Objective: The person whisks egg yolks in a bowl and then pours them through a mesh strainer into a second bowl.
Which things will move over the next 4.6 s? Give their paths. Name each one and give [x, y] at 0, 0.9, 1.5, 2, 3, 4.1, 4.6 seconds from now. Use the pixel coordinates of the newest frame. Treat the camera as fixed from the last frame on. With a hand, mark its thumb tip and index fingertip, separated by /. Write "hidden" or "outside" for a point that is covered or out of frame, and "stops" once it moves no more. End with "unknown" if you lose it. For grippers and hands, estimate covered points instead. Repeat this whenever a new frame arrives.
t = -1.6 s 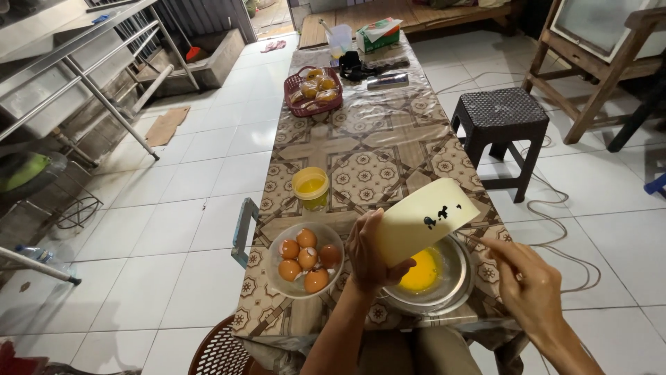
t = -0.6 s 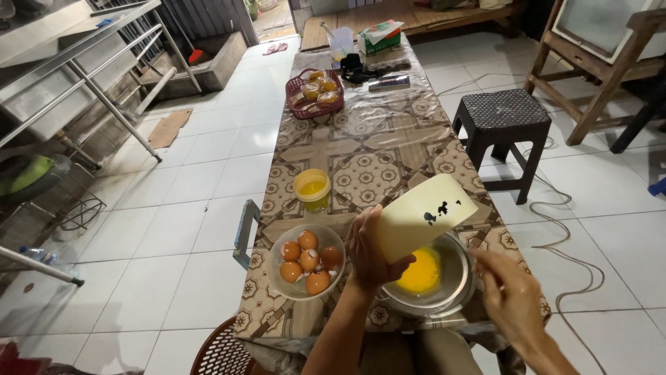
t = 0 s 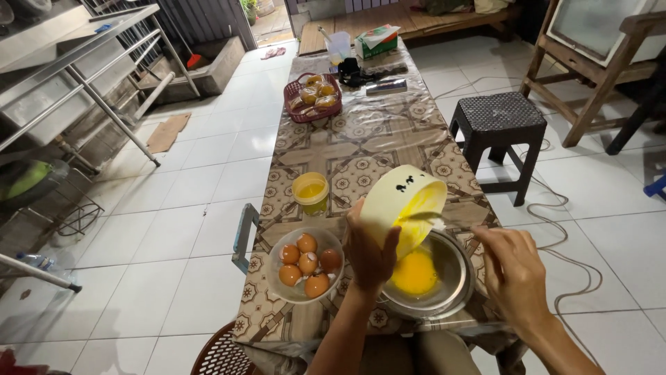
pale yellow plastic bowl: [404, 209] [402, 217] [406, 219] [419, 218] [430, 216] [434, 225] [432, 224]
metal spoon: [445, 225] [405, 195] [430, 214] [422, 227] [455, 229] [460, 243] [475, 236]
left hand: [393, 227]/[361, 201] [353, 208]/[365, 195] [373, 224]/[363, 193] [395, 230]/[373, 193] [420, 246]/[393, 198] [419, 266]/[392, 214] [417, 266]/[391, 213]
right hand: [483, 249]/[476, 228] [431, 225]/[420, 208] [458, 233]/[442, 213] [447, 246]/[440, 226] [487, 242]/[470, 229] [482, 259]/[468, 244] [491, 253]/[477, 241]

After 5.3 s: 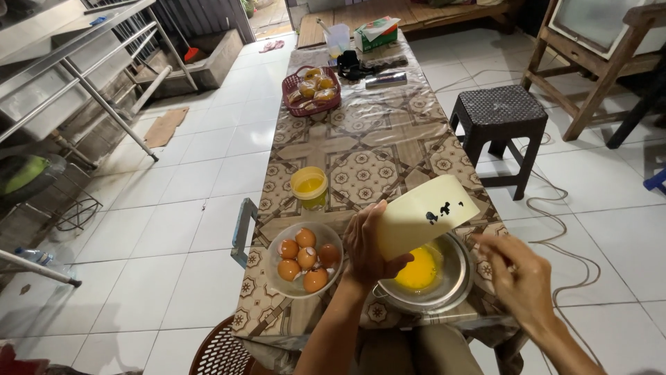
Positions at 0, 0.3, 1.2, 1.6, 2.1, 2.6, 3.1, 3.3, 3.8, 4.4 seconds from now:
pale yellow plastic bowl: [424, 216] [418, 212] [409, 209] [408, 208] [405, 206] [349, 199] [363, 188] [364, 192] [360, 199] [360, 199]
metal spoon: [466, 235] [450, 247] [443, 250] [446, 247] [439, 252] [433, 254] [439, 258] [443, 251] stops
left hand: [412, 256]/[382, 207] [408, 254]/[378, 205] [399, 249]/[369, 205] [398, 246]/[367, 204] [397, 242]/[365, 204] [309, 211]/[319, 212] [344, 193]/[344, 191] [344, 195]/[343, 202] [373, 242]/[362, 240] [380, 283]/[366, 284]
right hand: [489, 253]/[476, 238] [483, 264]/[467, 247] [478, 267]/[468, 252] [486, 268]/[469, 252] [470, 276]/[461, 259] [459, 268]/[451, 253] [467, 264]/[459, 256] [467, 259]/[460, 250] [465, 251]/[464, 257] [464, 254]/[461, 258]

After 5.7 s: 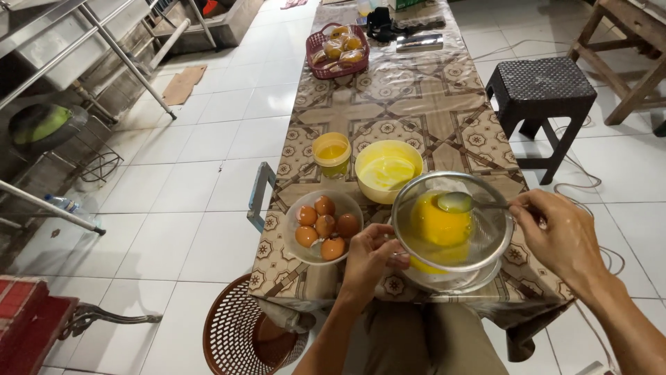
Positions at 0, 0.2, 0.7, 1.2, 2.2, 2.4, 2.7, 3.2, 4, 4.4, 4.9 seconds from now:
metal spoon: [483, 205] [483, 199] [489, 184] [481, 191] [478, 220] [482, 214] [476, 212] [462, 241] [463, 236] [459, 232] [457, 246]
metal mesh strainer: [452, 221] [452, 214] [458, 206] [458, 211] [455, 216] [455, 218] [448, 218] [450, 224] [448, 220] [444, 228] [431, 226]
left hand: [399, 242]/[401, 233] [402, 233]/[401, 227] [402, 223]/[403, 219] [403, 227]/[405, 221] [401, 234]/[405, 226] [401, 236]/[406, 228] [402, 235]/[405, 229] [403, 239]/[407, 231] [401, 235]/[403, 229] [391, 236]/[399, 230] [383, 233]/[391, 227]
right hand: [513, 211]/[511, 207] [516, 204]/[515, 200] [527, 188]/[519, 181] [513, 193]/[509, 189] [509, 228]/[499, 215] [511, 221]/[502, 216] [503, 228]/[492, 224] [494, 239]/[484, 246] [485, 244]/[474, 237] [486, 233]/[473, 229] [485, 254]/[466, 251]

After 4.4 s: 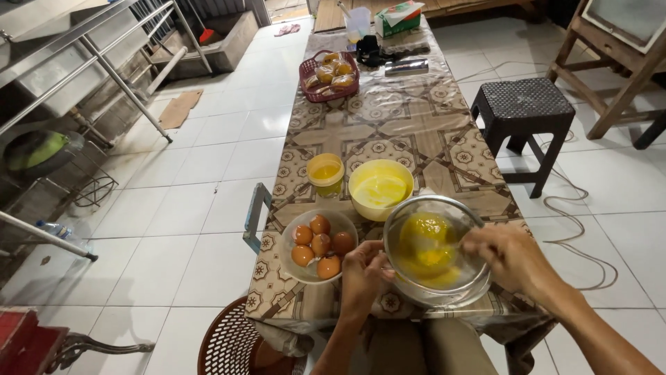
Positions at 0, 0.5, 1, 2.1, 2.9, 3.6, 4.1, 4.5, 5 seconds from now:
metal spoon: [450, 247] [449, 261] [458, 253] [453, 242] [456, 227] [460, 233] [467, 244] [460, 227] [459, 242]
metal mesh strainer: [436, 244] [423, 242] [430, 237] [435, 227] [441, 247] [440, 243] [435, 237] [440, 240] [429, 237]
left hand: [384, 253]/[392, 246] [376, 250]/[385, 244] [382, 245]/[388, 240] [385, 246]/[392, 238] [382, 241]/[392, 235] [384, 240]/[394, 234] [382, 239]/[391, 233] [384, 239]/[394, 235] [374, 240]/[386, 231]
right hand: [475, 247]/[463, 243] [477, 268]/[458, 265] [476, 266]/[466, 256] [477, 258]/[467, 253] [474, 242]/[473, 236] [483, 251]/[469, 238] [491, 260]/[476, 246] [486, 238]/[469, 225] [484, 252]/[471, 246]

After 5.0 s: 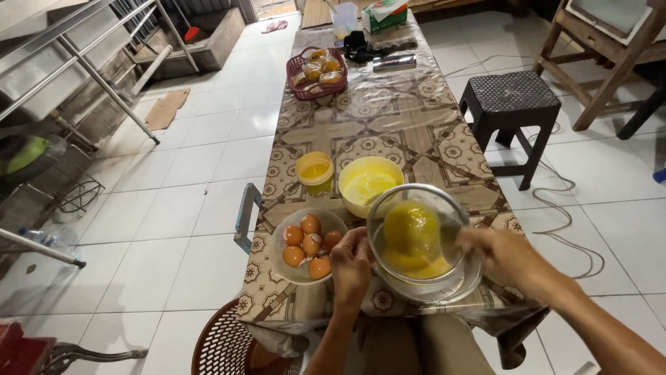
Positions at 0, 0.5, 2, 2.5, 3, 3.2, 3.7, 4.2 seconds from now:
metal spoon: [450, 237] [439, 248] [445, 229] [441, 233] [449, 229] [452, 220] [448, 247] [447, 240]
metal mesh strainer: [419, 233] [425, 236] [428, 213] [430, 215] [427, 223] [430, 228] stops
left hand: [364, 238]/[376, 229] [371, 237]/[382, 229] [370, 217]/[383, 217] [374, 224]/[385, 217] [375, 228]/[385, 221] [375, 231]/[384, 224] [372, 231]/[382, 224] [369, 232]/[380, 222]
right hand: [474, 247]/[461, 242] [473, 245]/[456, 251] [481, 228]/[456, 221] [475, 239]/[456, 236] [470, 250]/[452, 241] [480, 235]/[464, 227] [476, 249]/[457, 253] [474, 241]/[456, 228]

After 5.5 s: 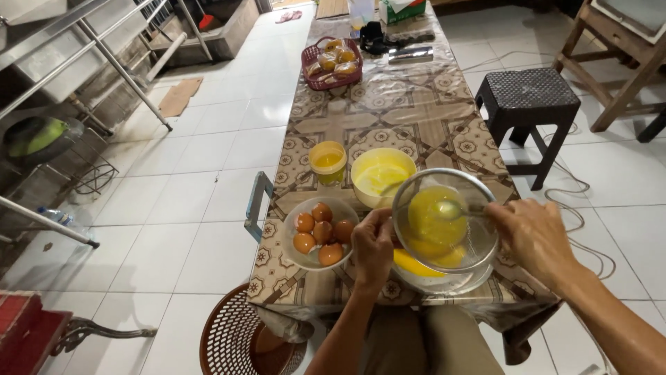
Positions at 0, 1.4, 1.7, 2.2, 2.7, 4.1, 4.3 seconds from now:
metal spoon: [470, 213] [469, 215] [468, 215] [468, 218] [458, 236] [456, 238] [463, 233]
right hand: [489, 230]/[478, 213] [488, 235]/[473, 230] [491, 233]/[475, 233] [479, 231]/[468, 225] [476, 242]/[463, 242] [486, 244]/[463, 236] [477, 245]/[461, 239]

